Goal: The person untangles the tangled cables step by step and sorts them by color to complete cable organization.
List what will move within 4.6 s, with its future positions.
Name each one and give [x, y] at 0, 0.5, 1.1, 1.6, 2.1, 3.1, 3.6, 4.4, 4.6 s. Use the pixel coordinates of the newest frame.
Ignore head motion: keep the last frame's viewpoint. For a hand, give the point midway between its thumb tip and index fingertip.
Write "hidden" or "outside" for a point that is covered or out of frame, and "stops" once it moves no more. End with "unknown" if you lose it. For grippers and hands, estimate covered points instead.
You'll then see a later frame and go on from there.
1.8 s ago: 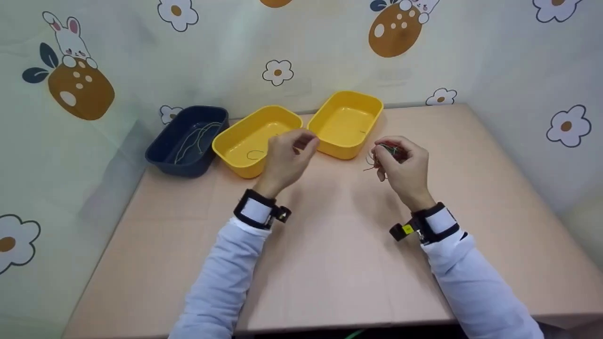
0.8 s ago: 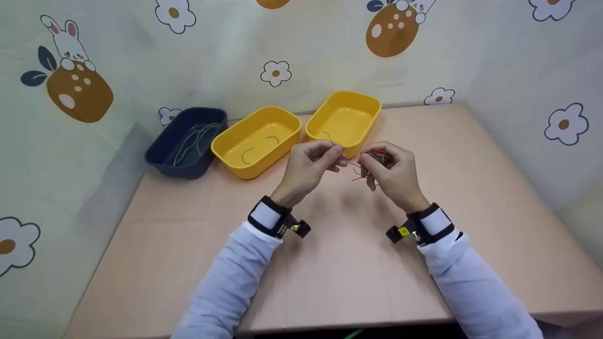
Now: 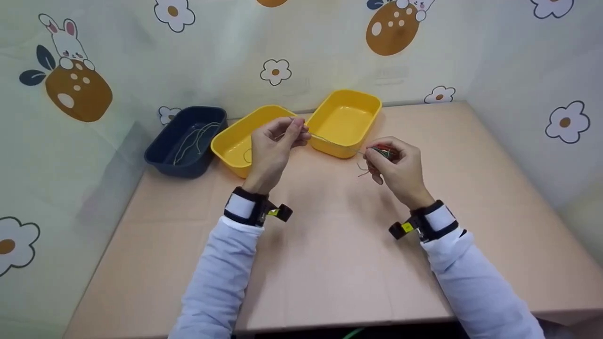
thin green cable: [320, 138] [292, 124] [268, 95] [252, 122] [254, 135] [255, 142] stops
thin green cable: hidden hidden hidden hidden hidden hidden [360, 162] [331, 136] [330, 136]
left hand: [300, 125] [267, 113] [231, 108] [228, 120] [237, 138] [359, 168] [351, 162] [306, 132] [298, 128]

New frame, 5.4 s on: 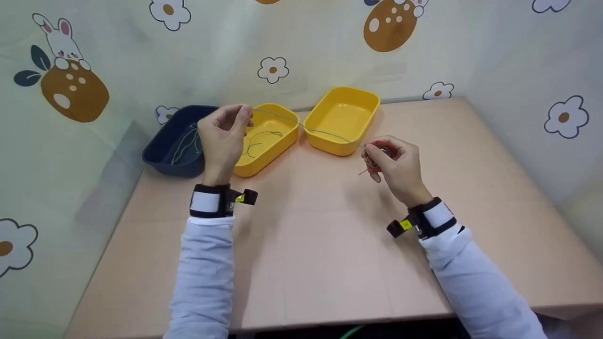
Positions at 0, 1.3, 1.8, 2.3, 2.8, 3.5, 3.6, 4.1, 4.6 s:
thin green cable: [301, 125] [221, 121] [247, 129] [230, 120] [236, 139] [241, 142] [246, 143] stops
left hand: [247, 110] [211, 133] [232, 141] [210, 116] [215, 130] [218, 125] [234, 118] [334, 148] [349, 160]

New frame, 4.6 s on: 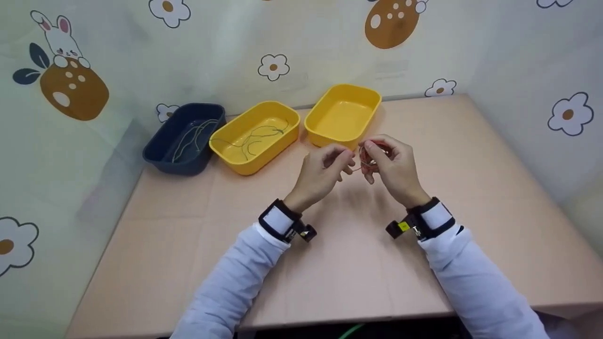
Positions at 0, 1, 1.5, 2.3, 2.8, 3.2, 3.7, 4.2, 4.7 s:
thin green cable: hidden [343, 164] [331, 138] [309, 130] [255, 112] [255, 105] [254, 125] stops
left hand: [350, 158] [336, 151] [312, 136] [269, 119] [230, 111] [226, 118] [233, 125] [305, 129] [352, 155]

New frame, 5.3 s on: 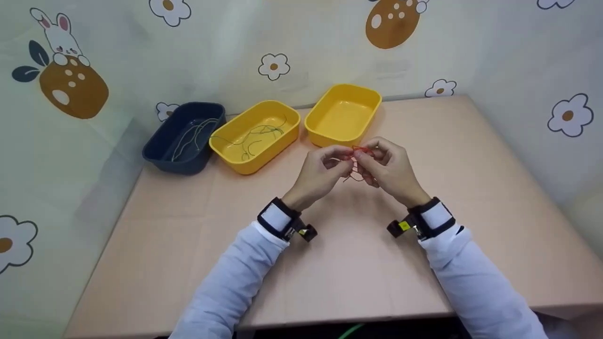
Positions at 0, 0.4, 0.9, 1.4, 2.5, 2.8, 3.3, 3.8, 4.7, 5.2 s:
tangled bundle of thin cables: [357, 160] [351, 159] [345, 162] [338, 165] [304, 143] [299, 138] [297, 137] [304, 139] [326, 148] [332, 154]
thin red cable: hidden hidden [351, 151] [363, 152] [373, 116] [375, 106] [350, 107] [354, 113] stops
left hand: [350, 160] [346, 154] [341, 154] [337, 158] [302, 139] [294, 132] [292, 129] [298, 132] [320, 144] [325, 155]
right hand: [352, 157] [349, 158] [351, 158] [365, 144] [419, 121] [403, 115] [351, 125] [341, 130] [335, 144] [339, 144]

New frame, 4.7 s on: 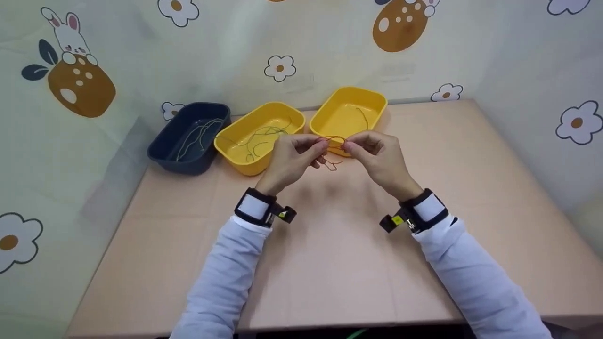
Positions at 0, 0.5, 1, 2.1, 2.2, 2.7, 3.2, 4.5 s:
tangled bundle of thin cables: [332, 151] [338, 157] [324, 159] [300, 152] [300, 151] [296, 154] hidden hidden
thin red cable: hidden [348, 147] [356, 152] [345, 141] [347, 139] [353, 136] [374, 114] [343, 114]
left hand: [326, 147] [330, 158] [323, 153] [299, 144] [300, 144] [299, 149] [291, 143] [296, 148]
right hand: [341, 147] [345, 147] [345, 151] [363, 152] [365, 150] [380, 136] [405, 122] [344, 122]

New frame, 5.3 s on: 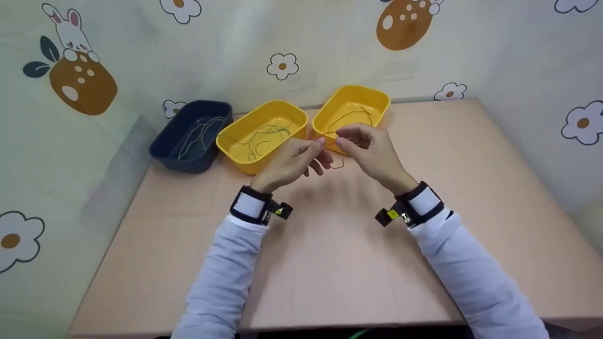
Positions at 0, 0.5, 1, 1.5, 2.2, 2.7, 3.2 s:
thin red cable: [332, 144] [337, 144] [328, 135] [324, 133] [335, 128] [358, 84] [350, 105]
left hand: [324, 156] [320, 150] [293, 132] [281, 130] [291, 142] [294, 137] [294, 137]
right hand: [332, 141] [340, 140] [342, 150] [359, 147] [374, 143] [384, 110] [362, 115]

